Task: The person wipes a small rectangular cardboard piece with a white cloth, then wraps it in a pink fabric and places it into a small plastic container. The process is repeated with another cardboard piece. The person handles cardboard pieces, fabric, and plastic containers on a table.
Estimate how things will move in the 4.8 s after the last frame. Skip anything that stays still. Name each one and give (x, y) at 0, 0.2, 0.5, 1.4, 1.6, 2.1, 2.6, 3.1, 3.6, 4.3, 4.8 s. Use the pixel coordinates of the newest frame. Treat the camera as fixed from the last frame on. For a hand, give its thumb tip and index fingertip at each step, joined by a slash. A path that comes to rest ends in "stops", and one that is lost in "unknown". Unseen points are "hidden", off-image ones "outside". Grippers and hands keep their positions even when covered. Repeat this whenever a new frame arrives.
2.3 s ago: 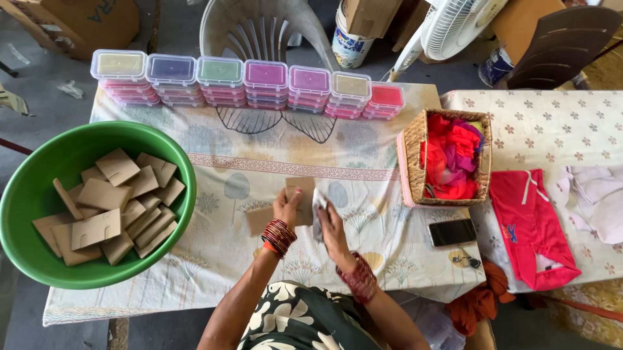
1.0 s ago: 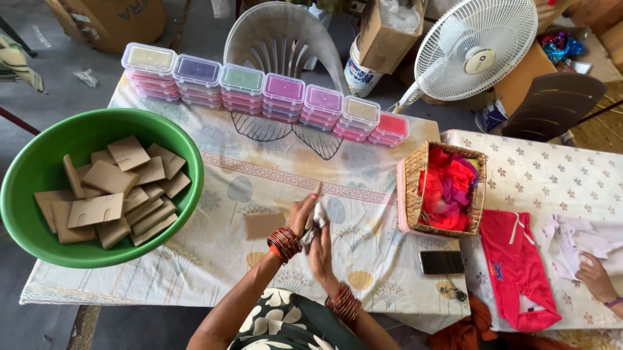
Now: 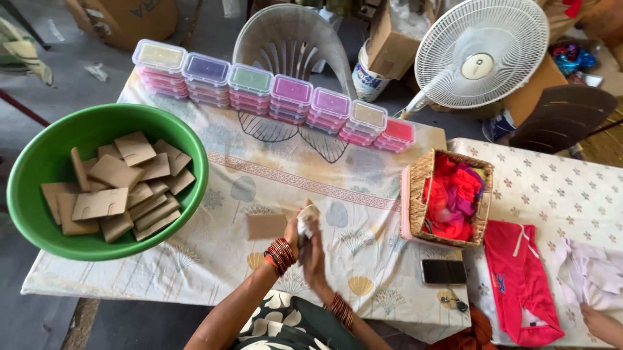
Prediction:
white wiping cloth: (307, 224) (329, 207) (357, 252) (360, 252) (355, 242) (300, 215) (299, 215) (295, 218) (292, 217) (323, 194) (324, 196)
small brown cardboard piece: (307, 210) (315, 233) (302, 235) (327, 216) stops
small brown cardboard piece: (267, 226) (267, 226) (267, 226) (263, 222) (291, 226) (307, 203) (306, 203) (299, 206) (303, 204) (317, 226) (319, 228)
left hand: (298, 211)/(311, 213) (308, 215)/(324, 222) (309, 226)/(306, 225) (287, 234)/(270, 213) (296, 214)/(286, 220) (303, 201)/(317, 203) (297, 199)/(311, 203) (290, 199)/(302, 196) (293, 200)/(304, 207) (313, 206)/(325, 209) (312, 207)/(325, 204)
right hand: (308, 239)/(313, 218) (339, 207)/(334, 204) (367, 247)/(355, 245) (378, 249)/(359, 244) (368, 235)/(362, 233) (306, 226)/(302, 207) (304, 225)/(304, 203) (302, 225)/(302, 205) (298, 226)/(298, 203) (330, 201)/(334, 184) (332, 202)/(336, 186)

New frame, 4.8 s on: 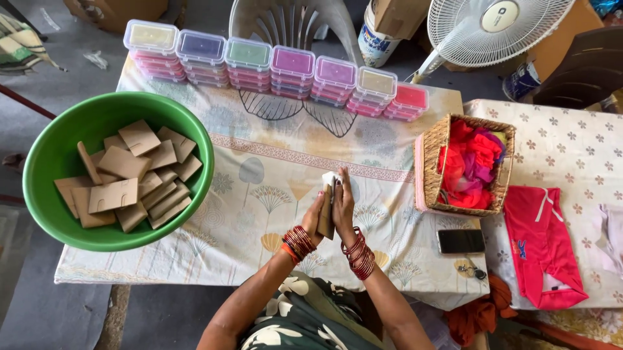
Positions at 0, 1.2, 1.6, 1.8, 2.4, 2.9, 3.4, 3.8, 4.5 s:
white wiping cloth: (330, 180) (304, 205) (321, 184) (308, 203) (327, 176) (327, 172) (334, 176) (329, 180) (324, 187)
small brown cardboard piece: (326, 213) (313, 194) (316, 214) (315, 194) (324, 209) (323, 209) (325, 211) (321, 214) (317, 215)
left hand: (319, 192)/(332, 188) (299, 192)/(315, 192) (312, 191)/(326, 189) (302, 192)/(319, 195) (317, 186)/(331, 188) (315, 187)/(329, 184) (320, 189)/(334, 190) (313, 188)/(328, 188) (313, 191)/(329, 194)
right hand: (338, 186)/(341, 169) (309, 218)/(308, 198) (322, 196)/(323, 177) (313, 212)/(308, 194) (330, 182)/(330, 164) (330, 177)/(331, 159) (337, 182)/(339, 164) (330, 190)/(330, 170) (327, 199)/(325, 179)

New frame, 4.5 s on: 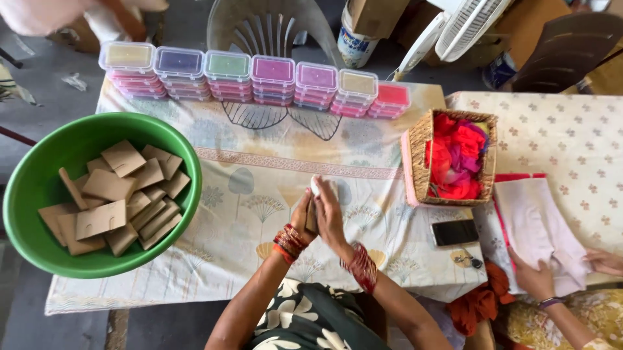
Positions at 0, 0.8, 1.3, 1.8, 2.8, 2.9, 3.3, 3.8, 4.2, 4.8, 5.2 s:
white wiping cloth: (315, 187) (322, 174) (328, 180) (319, 215) (315, 202) (312, 208) (310, 195) (302, 194) (311, 190) (301, 202) (295, 206)
small brown cardboard piece: (311, 216) (317, 209) (321, 212) (296, 197) (305, 196) (306, 193) (308, 181) (297, 186) (304, 210) (303, 192) (307, 196)
left hand: (305, 192)/(321, 193) (310, 188)/(325, 188) (307, 192)/(325, 194) (298, 190)/(286, 179) (300, 188)/(307, 186) (298, 187)/(307, 185) (294, 177)/(315, 176) (290, 187)/(299, 177) (301, 191)/(313, 190) (294, 183)/(307, 179) (296, 182)/(311, 177)
right hand: (319, 198)/(316, 179) (328, 180)/(327, 163) (336, 178)/(334, 167) (321, 212)/(320, 198) (318, 213)/(318, 196) (313, 221)/(316, 198) (316, 203)/(318, 180) (305, 212)/(300, 194) (313, 204)/(311, 186) (304, 207)/(305, 186) (300, 216)/(299, 196)

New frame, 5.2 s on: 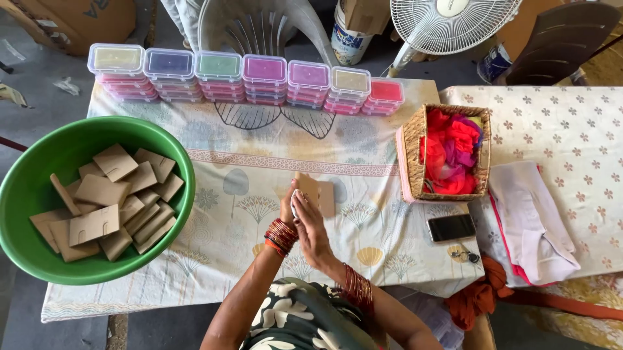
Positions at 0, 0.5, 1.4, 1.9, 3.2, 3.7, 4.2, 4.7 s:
white wiping cloth: (295, 203) (301, 200) (302, 203) (303, 200) (312, 181) (308, 190) (308, 194) (305, 204)
small brown cardboard piece: (307, 192) (309, 191) (313, 194) (300, 221) (308, 209) (303, 209) (302, 208) (302, 196)
left hand: (295, 179)/(310, 173) (296, 184)/(314, 187) (300, 185)/(322, 192) (297, 187)/(317, 191) (296, 186)/(319, 188) (285, 191)/(313, 192) (295, 191)/(310, 187) (302, 191)/(313, 187)
right hand: (300, 214)/(298, 193) (304, 209)/(303, 188) (306, 216)/(300, 201) (306, 210)/(308, 191) (315, 190)/(314, 174) (314, 199)/(311, 183) (314, 205)/(313, 187) (312, 211)/(312, 191)

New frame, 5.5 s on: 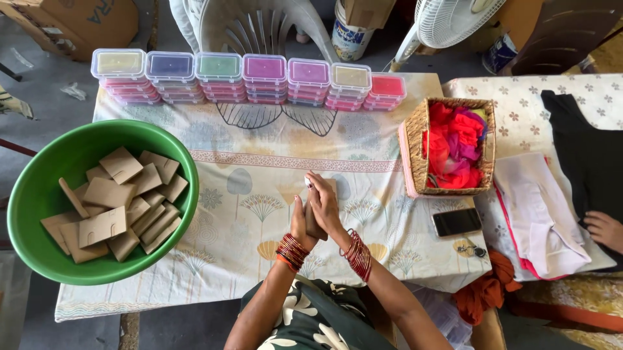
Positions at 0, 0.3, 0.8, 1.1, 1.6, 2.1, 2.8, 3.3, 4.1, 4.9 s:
white wiping cloth: (309, 182) (298, 203) (302, 204) (309, 197) (309, 202) (300, 203) (309, 193) (306, 198) (309, 196) (326, 188)
small brown cardboard piece: (314, 219) (310, 198) (304, 197) (308, 217) (307, 220) (302, 196) (312, 218) (308, 219) (308, 216) (316, 215)
left hand: (294, 195)/(318, 190) (280, 196)/(310, 197) (288, 195)/(314, 196) (294, 197)/(314, 195) (293, 198)/(314, 192) (289, 194)/(313, 192) (295, 195)/(319, 192) (284, 197)/(310, 192) (303, 196)/(316, 195) (311, 201)/(319, 199)
right hand: (309, 189)/(306, 174) (299, 216)/(293, 201) (305, 215)/(300, 197) (312, 206)/(310, 188) (312, 209)/(312, 190) (305, 211)/(305, 192) (309, 203)/(305, 188) (307, 210)/(301, 196) (314, 210)/(312, 192) (328, 201)/(327, 184)

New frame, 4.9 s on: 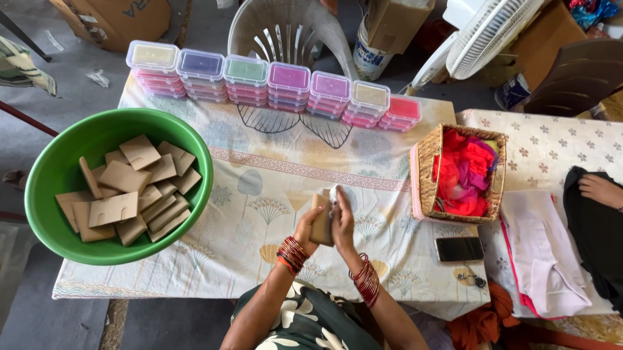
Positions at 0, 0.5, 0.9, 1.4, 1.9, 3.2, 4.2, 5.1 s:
white wiping cloth: (335, 195) (337, 192) (326, 211) (323, 214) (322, 216) (333, 187) (330, 186) (317, 194)
small brown cardboard piece: (322, 220) (324, 217) (307, 205) (303, 203) (301, 203) (327, 220) (321, 223) (311, 230)
left hand: (319, 206)/(326, 205) (317, 206)/(321, 204) (303, 197)/(297, 188) (298, 195)/(287, 183) (297, 197)/(284, 185) (322, 208)/(335, 201) (317, 205)/(329, 199) (302, 206)/(320, 207)
right hand: (335, 208)/(336, 191) (338, 202)/(340, 186) (328, 217)/(328, 199) (327, 217)/(326, 200) (327, 220)/(327, 206) (334, 197)/(337, 178) (329, 195)/(334, 178) (314, 206)/(315, 187)

